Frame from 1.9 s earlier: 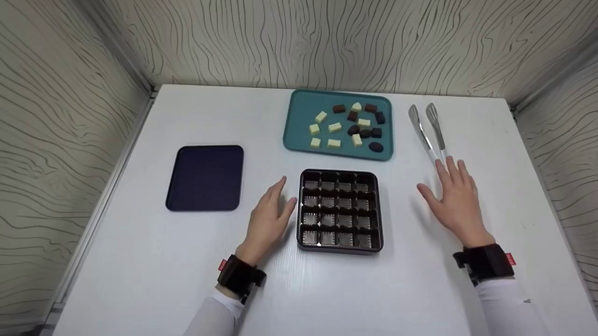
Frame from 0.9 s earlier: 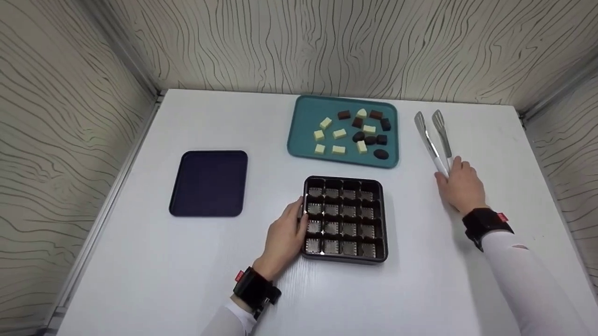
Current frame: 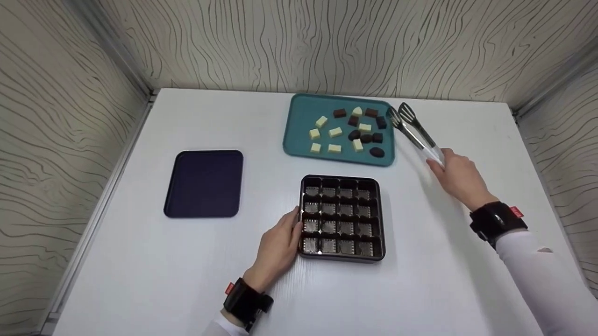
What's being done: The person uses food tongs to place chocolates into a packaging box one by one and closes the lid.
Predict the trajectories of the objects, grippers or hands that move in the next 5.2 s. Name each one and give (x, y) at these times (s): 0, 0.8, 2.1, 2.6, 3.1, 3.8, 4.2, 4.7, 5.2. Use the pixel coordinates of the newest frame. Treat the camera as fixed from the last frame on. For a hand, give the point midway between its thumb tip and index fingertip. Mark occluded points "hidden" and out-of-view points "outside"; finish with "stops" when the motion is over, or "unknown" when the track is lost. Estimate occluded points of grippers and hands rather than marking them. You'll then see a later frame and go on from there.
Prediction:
metal food tongs: (419, 137) (406, 130) (368, 171) (348, 180) (337, 179) (334, 179) (337, 180) (336, 184) (368, 158)
dark rectangular chocolate: (381, 122) (380, 123) (327, 168) (314, 183) (311, 185) stops
right hand: (442, 166) (432, 156) (409, 190) (390, 195) (378, 187) (373, 184) (378, 190) (377, 197) (406, 178)

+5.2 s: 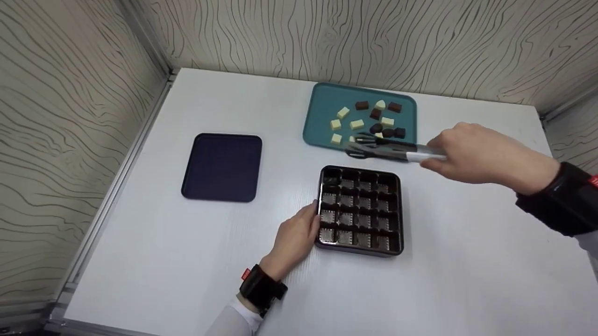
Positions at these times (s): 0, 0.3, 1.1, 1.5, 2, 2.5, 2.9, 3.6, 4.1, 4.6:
metal food tongs: (398, 151) (436, 135) (438, 146) (432, 148) (428, 147) (414, 155) (390, 176) (377, 175) (378, 173) (435, 134)
dark oval chocolate: (399, 147) (399, 147) (399, 147) (395, 147) (393, 147) (370, 153) (350, 177) (349, 179) stops
right hand: (435, 174) (474, 160) (471, 167) (467, 168) (462, 165) (452, 176) (432, 193) (419, 187) (419, 187) (479, 158)

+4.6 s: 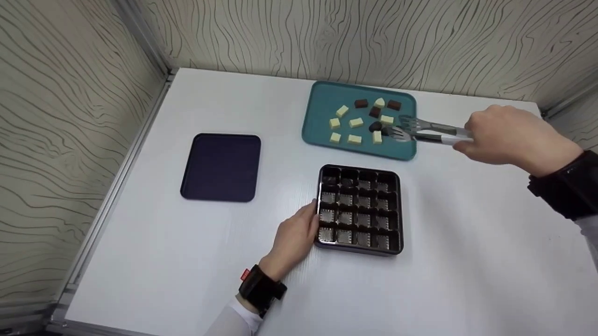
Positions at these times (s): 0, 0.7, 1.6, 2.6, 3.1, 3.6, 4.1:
metal food tongs: (434, 132) (433, 133) (427, 136) (426, 146) (413, 171) (405, 172) (404, 171)
dark square chocolate: (400, 131) (400, 131) (394, 135) (386, 146) (371, 174) (368, 178) (367, 180)
right hand: (478, 156) (468, 156) (462, 157) (464, 167) (454, 188) (448, 185) (447, 183)

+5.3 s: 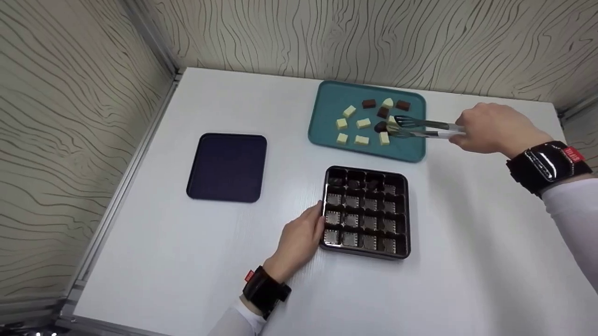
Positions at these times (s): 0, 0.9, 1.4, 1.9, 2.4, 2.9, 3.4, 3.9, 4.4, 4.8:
metal food tongs: (431, 129) (426, 134) (445, 154) (442, 184) (427, 182) (419, 180) (441, 160) (438, 150) (412, 145) (410, 143)
dark rounded chocolate: (393, 130) (391, 133) (393, 152) (395, 180) (394, 183) (392, 185) stops
right hand: (468, 149) (463, 152) (484, 175) (489, 205) (471, 194) (462, 189) (485, 181) (474, 177) (446, 170) (447, 164)

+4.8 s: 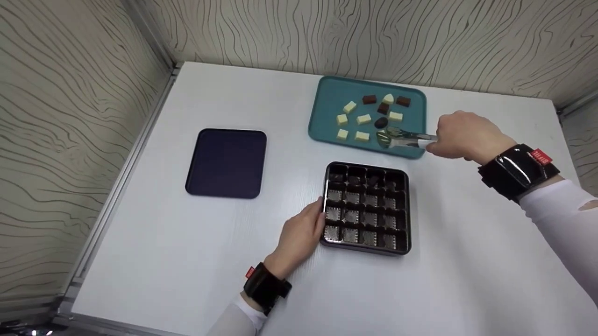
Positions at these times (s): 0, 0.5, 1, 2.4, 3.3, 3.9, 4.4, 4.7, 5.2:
metal food tongs: (412, 139) (410, 137) (393, 173) (366, 180) (411, 132) (394, 131) (394, 132) (400, 135) (397, 179)
white chocolate block: (383, 138) (382, 136) (350, 172) (337, 187) (335, 194) stops
white chocolate block: (363, 136) (363, 136) (363, 136) (363, 136) (363, 136) (363, 136) (362, 135) (361, 137) (355, 181)
right hand: (448, 160) (448, 153) (433, 189) (407, 189) (451, 151) (429, 145) (428, 145) (438, 151) (437, 193)

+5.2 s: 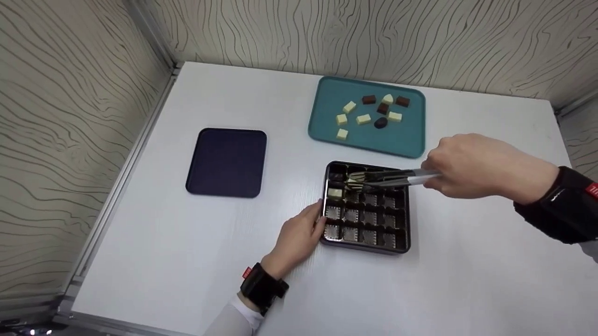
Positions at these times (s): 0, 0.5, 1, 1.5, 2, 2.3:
metal food tongs: (396, 178) (395, 183) (389, 182) (395, 181) (401, 132) (385, 129)
white chocolate block: (355, 180) (357, 186) (355, 189) (354, 196) stops
right hand: (437, 192) (437, 195) (431, 193) (436, 190) (440, 151) (425, 148)

